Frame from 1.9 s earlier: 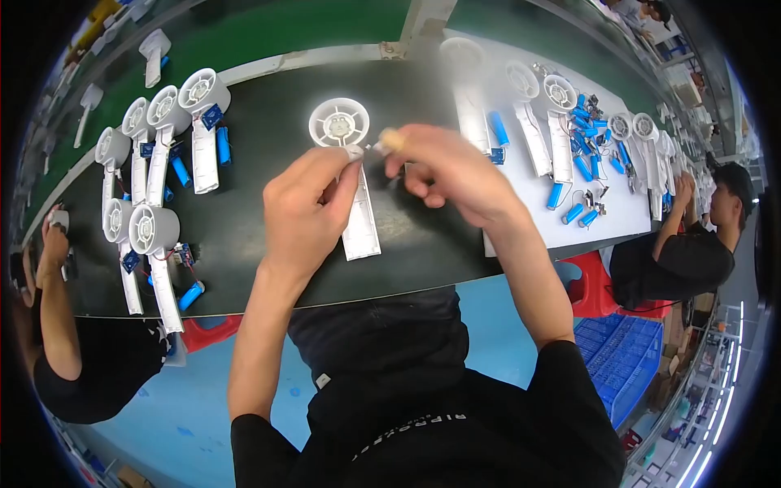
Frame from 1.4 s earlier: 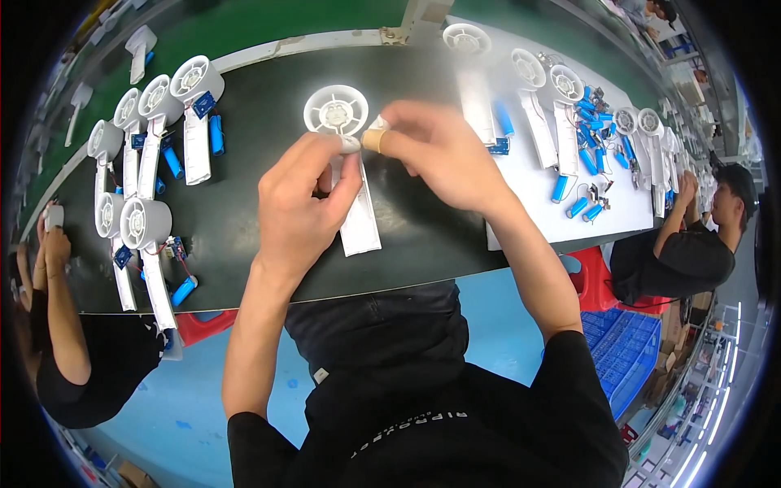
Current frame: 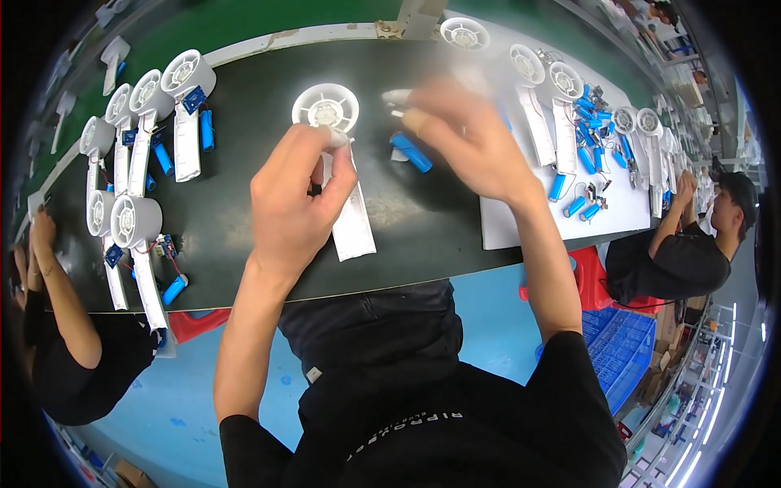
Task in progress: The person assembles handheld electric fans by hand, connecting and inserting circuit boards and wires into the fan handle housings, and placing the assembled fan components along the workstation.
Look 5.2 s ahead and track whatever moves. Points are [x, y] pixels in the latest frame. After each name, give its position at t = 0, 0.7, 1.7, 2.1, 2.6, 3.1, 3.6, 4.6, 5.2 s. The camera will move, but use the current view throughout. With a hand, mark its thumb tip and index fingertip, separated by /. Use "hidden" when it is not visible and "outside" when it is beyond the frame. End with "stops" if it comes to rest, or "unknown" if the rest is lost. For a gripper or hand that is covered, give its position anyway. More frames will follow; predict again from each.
white fan housing: [339, 165] [355, 162] [363, 160] [363, 159] [368, 159] [368, 159] [368, 158] [372, 163] [368, 157]
circuit board with blue battery: [408, 146] [398, 176] [380, 125] [380, 125] [382, 124] [383, 125] [384, 130] stops
left hand: [345, 155]/[338, 146] [363, 143]/[351, 136] [366, 137]/[355, 129] [367, 136]/[353, 130] [371, 136]/[357, 127] [369, 134]/[356, 132] [372, 136]/[360, 130] [372, 143]/[360, 137] [364, 145]/[353, 135]
right hand: [407, 123]/[406, 111] [399, 121]/[380, 123] [378, 146]/[382, 123] [377, 145]/[385, 129] [381, 143]/[391, 130] [381, 139]/[394, 128] [382, 147]/[396, 137] [387, 150]/[392, 137] [381, 148]/[385, 129]

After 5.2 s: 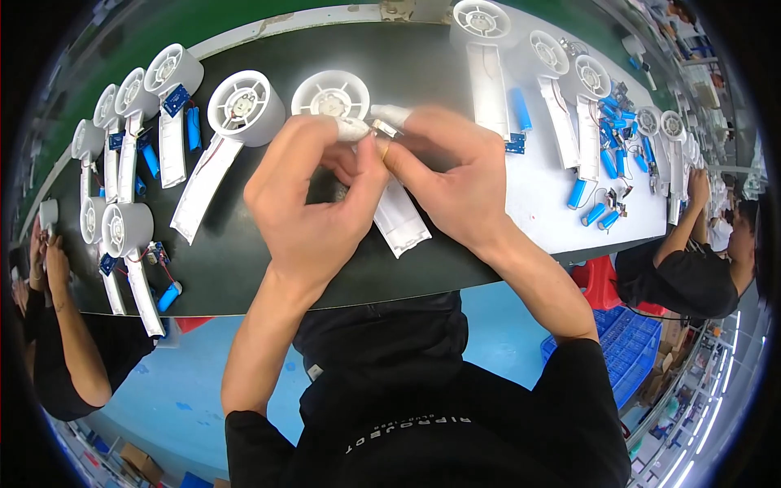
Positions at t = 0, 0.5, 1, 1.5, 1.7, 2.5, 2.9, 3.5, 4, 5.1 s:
white fan housing: [364, 161] [365, 163] [364, 158] [70, 129] [36, 176] [66, 163] [66, 185] stops
circuit board with blue battery: [384, 129] [387, 131] [394, 120] [136, 156] [58, 219] [76, 194] stops
white fan housing: [225, 146] [225, 146] [225, 146] [225, 146] [225, 146] [225, 146] [272, 119] [310, 177] [312, 176] [319, 183]
circuit board with blue battery: [520, 120] [520, 120] [520, 120] [520, 120] [520, 120] [520, 120] [520, 120] [538, 125] [435, 210] [358, 164]
left hand: [360, 146]/[346, 136] [374, 142]/[360, 138] [377, 176]/[315, 136] unknown
right hand: [381, 149]/[385, 126] [388, 149]/[389, 134] [382, 135]/[386, 113] [81, 98]/[102, 75] [31, 191]/[51, 165] [52, 112]/[77, 80] [563, 87]/[554, 76] [538, 151]/[548, 130] [444, 148]/[408, 159] [377, 163]/[357, 151]

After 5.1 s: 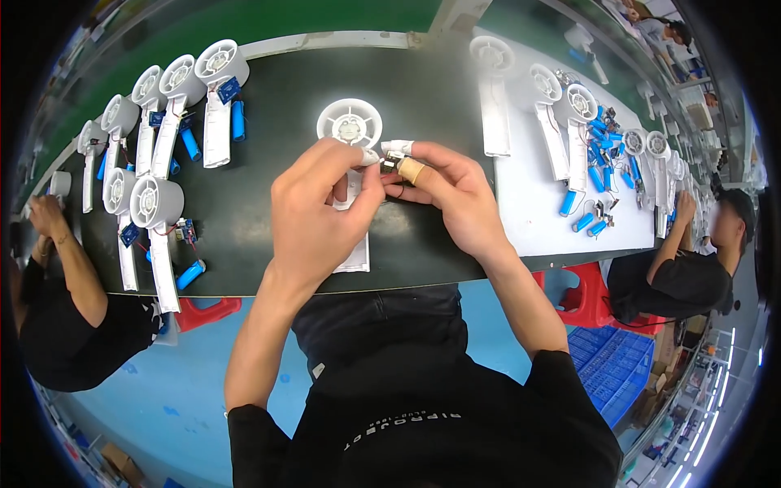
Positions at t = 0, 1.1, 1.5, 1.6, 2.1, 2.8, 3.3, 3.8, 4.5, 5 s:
white fan housing: [351, 181] [377, 179] [385, 181] [389, 180] [398, 180] [414, 180] [394, 184] outside outside outside
circuit board with blue battery: [390, 165] [400, 161] [402, 165] [405, 165] [405, 164] [410, 167] [368, 176] [320, 2] outside outside
left hand: [371, 170]/[363, 163] [387, 171]/[377, 168] [384, 170]/[378, 167] [385, 170]/[380, 166] [381, 170]/[376, 165] [382, 174]/[377, 170] [350, 198]/[312, 154] outside [252, 4]/outside [224, 68]/[226, 34]
right hand: [407, 164]/[388, 155] [400, 175]/[401, 165] [397, 176]/[404, 165] [398, 177]/[404, 165] [400, 177]/[402, 159] [406, 180]/[407, 168] [393, 177]/[397, 159] outside outside/[325, 6] [565, 152]/[558, 142]

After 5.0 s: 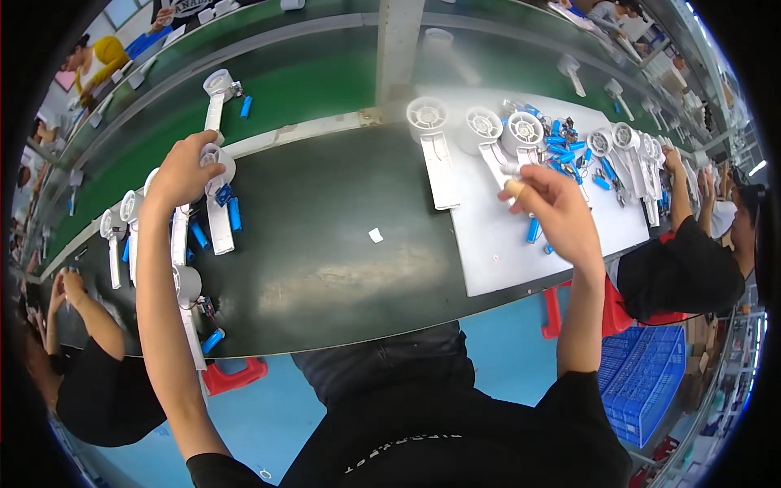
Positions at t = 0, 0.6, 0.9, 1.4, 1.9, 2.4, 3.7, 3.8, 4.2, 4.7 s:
white fan housing with wired board and battery: [218, 195] [319, 237] [320, 230] [315, 233] [226, 203] stops
white fan housing: [434, 149] [434, 149] [434, 149] [434, 149] [434, 149] [435, 150] [358, 219] [358, 219] [358, 219] [358, 229]
circuit board with blue battery: hidden hidden hidden hidden hidden hidden [432, 226] [420, 228] [401, 241] [411, 243]
left hand: [216, 169]/[213, 137] [321, 199]/[310, 172] [284, 234]/[269, 210] [322, 207]/[286, 171] [257, 144]/[244, 121] [432, 134]/[398, 105] [409, 242]/[419, 227] [405, 232]/[410, 219] [389, 220]/[385, 211] [356, 251]/[358, 241]
right hand: [509, 187]/[506, 177] [382, 226]/[390, 214] [352, 239]/[350, 218] [455, 185]/[463, 175] [573, 160]/[576, 157] [539, 118]/[536, 103] [420, 191]/[397, 207] [429, 185]/[402, 211] [426, 220]/[418, 196] [417, 212]/[406, 202]

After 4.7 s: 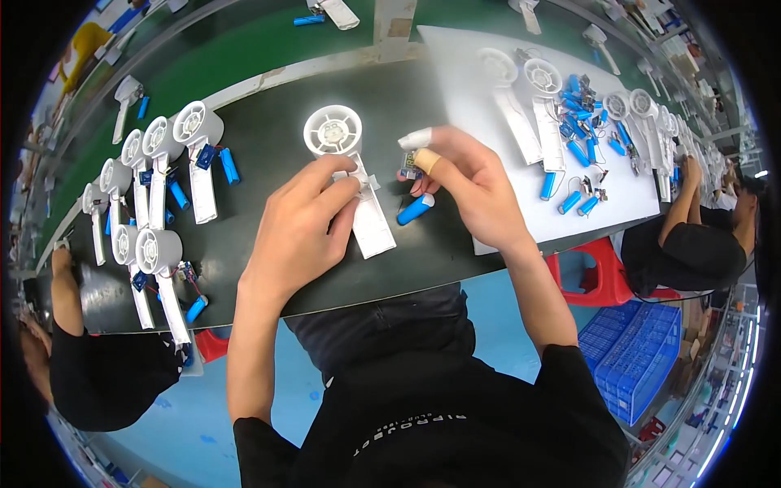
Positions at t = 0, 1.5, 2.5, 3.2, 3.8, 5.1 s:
white fan housing: [351, 177] [345, 185] [363, 179] [361, 182] [285, 15] [202, 50]
circuit board with blue battery: [414, 193] [391, 186] [384, 155] [385, 156] [299, 51] [198, 84]
left hand: [349, 202]/[351, 190] [360, 172]/[353, 164] [370, 163]/[361, 160] [370, 164]/[365, 156] [324, 197]/[320, 192] [362, 166]/[339, 134]
right hand: [420, 157]/[408, 146] [384, 167]/[379, 144] [382, 168]/[389, 153] [378, 170]/[386, 141] [306, 17]/[315, 8] [499, 123]/[523, 70]

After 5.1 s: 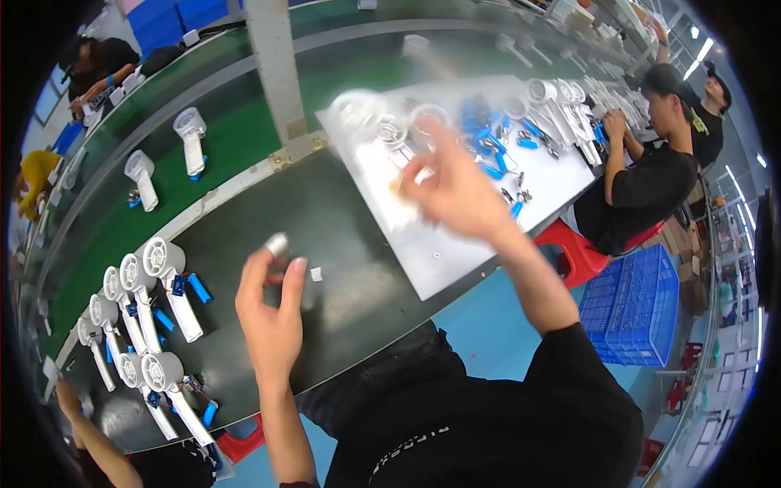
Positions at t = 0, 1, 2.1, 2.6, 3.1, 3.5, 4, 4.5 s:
white fan housing: [376, 156] [288, 284] [291, 285] [292, 284] [294, 284] stops
circuit board with blue battery: hidden hidden [320, 265] [310, 254] stops
left hand: [301, 262]/[276, 241] [239, 295]/[232, 286] [296, 278]/[289, 272] [300, 269]/[290, 263] stops
right hand: [399, 185]/[408, 126] [465, 65]/[471, 62] [319, 264]/[310, 240] [315, 266]/[308, 249] stops

